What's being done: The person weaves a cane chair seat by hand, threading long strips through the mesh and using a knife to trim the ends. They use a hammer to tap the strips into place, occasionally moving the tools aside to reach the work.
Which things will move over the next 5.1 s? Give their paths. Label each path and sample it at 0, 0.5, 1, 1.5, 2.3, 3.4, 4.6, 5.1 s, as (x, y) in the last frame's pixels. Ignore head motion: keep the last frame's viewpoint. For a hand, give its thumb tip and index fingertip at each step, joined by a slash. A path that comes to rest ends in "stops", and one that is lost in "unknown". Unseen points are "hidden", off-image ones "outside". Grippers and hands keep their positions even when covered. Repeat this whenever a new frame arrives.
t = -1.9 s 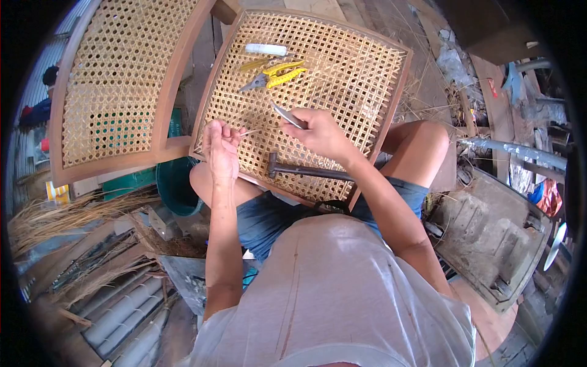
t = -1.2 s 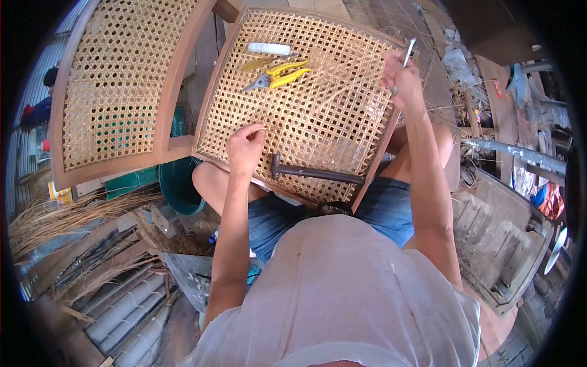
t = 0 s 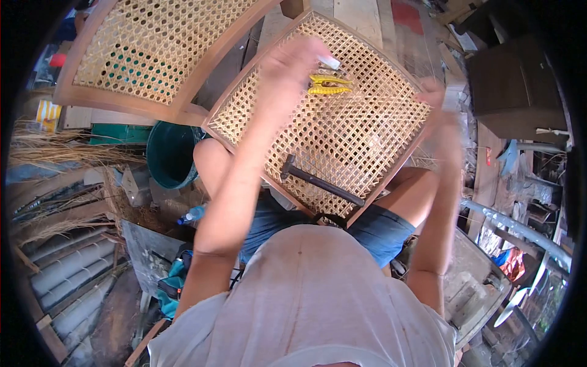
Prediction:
small steel knife: (406, 119) (319, 135) (310, 132) (307, 128) (310, 124) (415, 121) (296, 147) (314, 129)
long thin cane strip: (367, 97) (295, 126) (287, 135) (275, 138) (285, 129) (357, 125) (302, 88) (297, 134)
left hand: (320, 43)/(329, 53) (285, 119)/(284, 119) (285, 121)/(282, 119) (287, 123)/(284, 119) (270, 109)/(269, 117) (298, 130)/(296, 125) (307, 66)/(309, 64) (294, 118)/(291, 117)
right hand: (434, 102)/(419, 96) (321, 142)/(328, 134) (317, 138)/(320, 135) (313, 132)/(317, 129) (320, 138)/(324, 129) (413, 125)/(416, 131) (294, 152)/(305, 117) (326, 137)/(325, 135)

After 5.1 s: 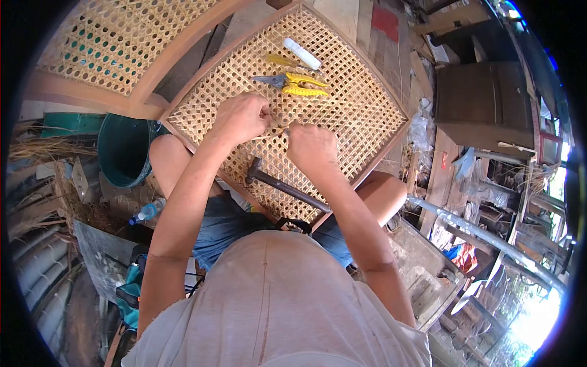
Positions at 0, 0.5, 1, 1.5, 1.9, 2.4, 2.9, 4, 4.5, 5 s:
small steel knife: (287, 132) (291, 132) (294, 135) (298, 139) (292, 125) (344, 131) (361, 125) (422, 127) (428, 129) (438, 108)
long thin cane strip: (268, 137) (263, 137) (262, 134) (258, 131) (264, 133) (310, 133) (319, 130) (343, 127) (349, 124) (387, 78)
left hand: (267, 119)/(263, 117) (275, 124)/(269, 119) (274, 125)/(272, 120) (266, 125)/(265, 121) (264, 123)/(253, 124) (283, 136)/(262, 133) (282, 134)/(275, 127) (282, 127)/(271, 127) (274, 126)/(266, 125) (345, 43)/(354, 56)
right hand: (299, 142)/(298, 139) (298, 138)/(303, 133) (300, 140)/(299, 137) (308, 149)/(309, 147) (297, 140)/(299, 136) (338, 144)/(338, 145) (360, 132)/(359, 135) (417, 123)/(409, 130) (421, 123)/(413, 128) (420, 94)/(418, 81)

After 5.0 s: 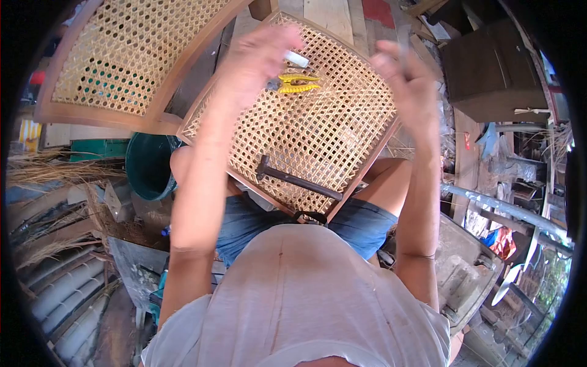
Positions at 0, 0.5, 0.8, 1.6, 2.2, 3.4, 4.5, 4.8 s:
small steel knife: (404, 64) (304, 127) (299, 124) (308, 122) (375, 120) (425, 105) (360, 100) (339, 100)
long thin cane strip: (339, 50) (281, 126) (284, 128) (281, 130) (331, 121) (348, 113) (415, 141) (322, 126)
left hand: (287, 34)/(304, 42) (279, 114)/(271, 112) (279, 115)/(273, 113) (280, 121)/(279, 123) (293, 128)/(285, 125) (291, 124)/(288, 125) (229, 133)/(228, 132) (230, 138)/(229, 133)
right hand: (376, 55)/(379, 46) (314, 131)/(317, 131) (308, 131)/(312, 132) (307, 131)/(319, 132) (367, 125)/(366, 125) (414, 93)/(406, 95) (472, 119)/(468, 117) (341, 108)/(334, 100)

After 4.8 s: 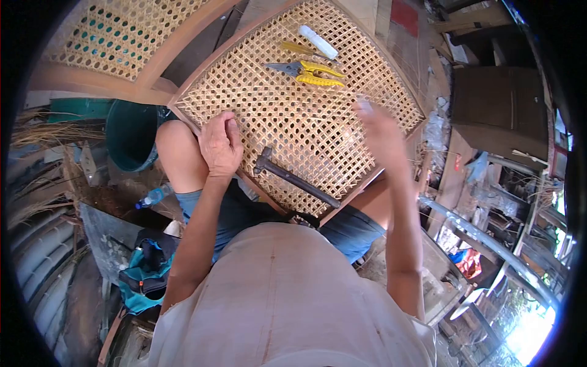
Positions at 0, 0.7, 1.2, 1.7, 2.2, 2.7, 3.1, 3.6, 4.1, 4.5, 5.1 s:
small steel knife: (365, 108) (324, 107) (343, 105) (456, 141) (491, 173) (418, 225) (403, 199) (390, 179) (385, 183) (355, 148) (323, 122)
long thin cane strip: (339, 130) (315, 130) (330, 130) (414, 133) (415, 149) (369, 126) (459, 139) (477, 150) (493, 152) (321, 121) (316, 121)
left hand: (232, 122)/(231, 115) (232, 122)/(232, 115) (229, 122)/(230, 114) (230, 124)/(230, 116) (307, 124)/(305, 108) (350, 129)/(346, 126) (438, 140)/(434, 140) (465, 154)/(463, 151) (484, 156)/(482, 149) (324, 108)/(319, 104) (306, 115)/(303, 109)
right hand: (366, 117)/(360, 106) (310, 119)/(316, 132) (330, 119)/(332, 127) (452, 146)/(454, 150) (484, 175)/(484, 175) (418, 230)/(418, 221) (399, 212)/(404, 198) (383, 193)/(385, 179) (378, 195)/(378, 185) (357, 157)/(360, 153) (333, 137)/(333, 135)

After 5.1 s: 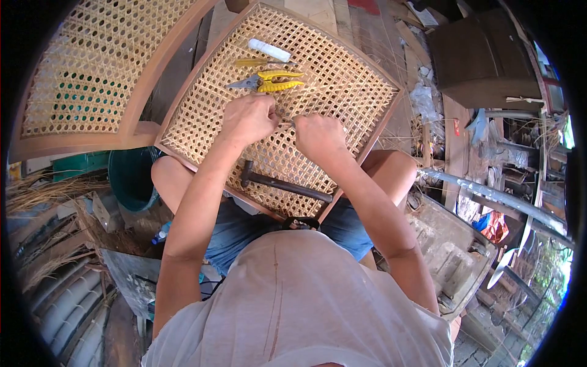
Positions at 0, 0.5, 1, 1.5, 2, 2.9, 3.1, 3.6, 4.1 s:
small steel knife: (292, 123) (294, 121) (296, 118) (348, 109) (323, 122) hidden hidden (313, 169) (307, 166)
long thin cane strip: (283, 124) (286, 124) (271, 127) (308, 119) (292, 111) (290, 120) (294, 121) (288, 123) (272, 122)
left hand: (272, 121)/(268, 117) (287, 122)/(279, 118) (272, 121)/(271, 120) (279, 117)/(282, 109) (294, 112)/(287, 113) (291, 124)/(289, 118) (291, 124)/(291, 118) (275, 115)/(291, 98) (236, 127)/(240, 100)
right hand: (305, 135)/(306, 133) (306, 127)/(307, 120) (302, 132)/(307, 131) (346, 121)/(349, 125) (328, 129)/(334, 125) (310, 124)/(310, 120) (314, 123)/(315, 120) (316, 153)/(325, 158) (325, 116)/(328, 120)

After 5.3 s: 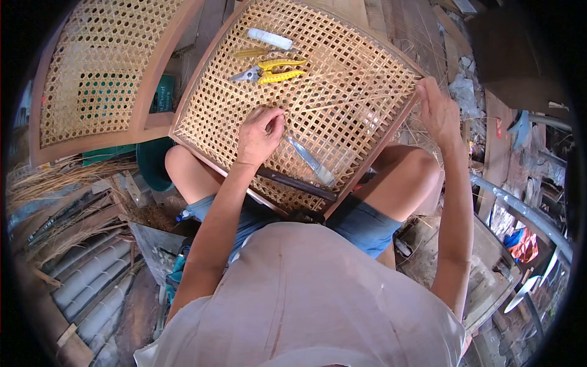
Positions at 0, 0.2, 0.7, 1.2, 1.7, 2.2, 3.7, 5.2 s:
small steel knife: (311, 161) (311, 161) (311, 161) (311, 161) (311, 161) (311, 161) (324, 116) (320, 103)
long thin cane strip: (349, 101) (337, 103) (354, 102) (356, 104) (359, 102) (360, 102) (299, 109) (291, 108)
left hand: (280, 117)/(282, 110) (279, 117)/(282, 111) (277, 119)/(274, 104) (254, 128)/(252, 135) (175, 177)/(173, 165) (201, 173)/(193, 161) (285, 104)/(281, 99) (260, 82)/(265, 71)
right hand: (421, 85)/(423, 85) (387, 101)/(389, 96) (427, 84)/(428, 84) (426, 92)/(428, 92) (441, 96)/(453, 81) (300, 135)/(303, 135) (338, 123)/(340, 124) (329, 120)/(329, 118)

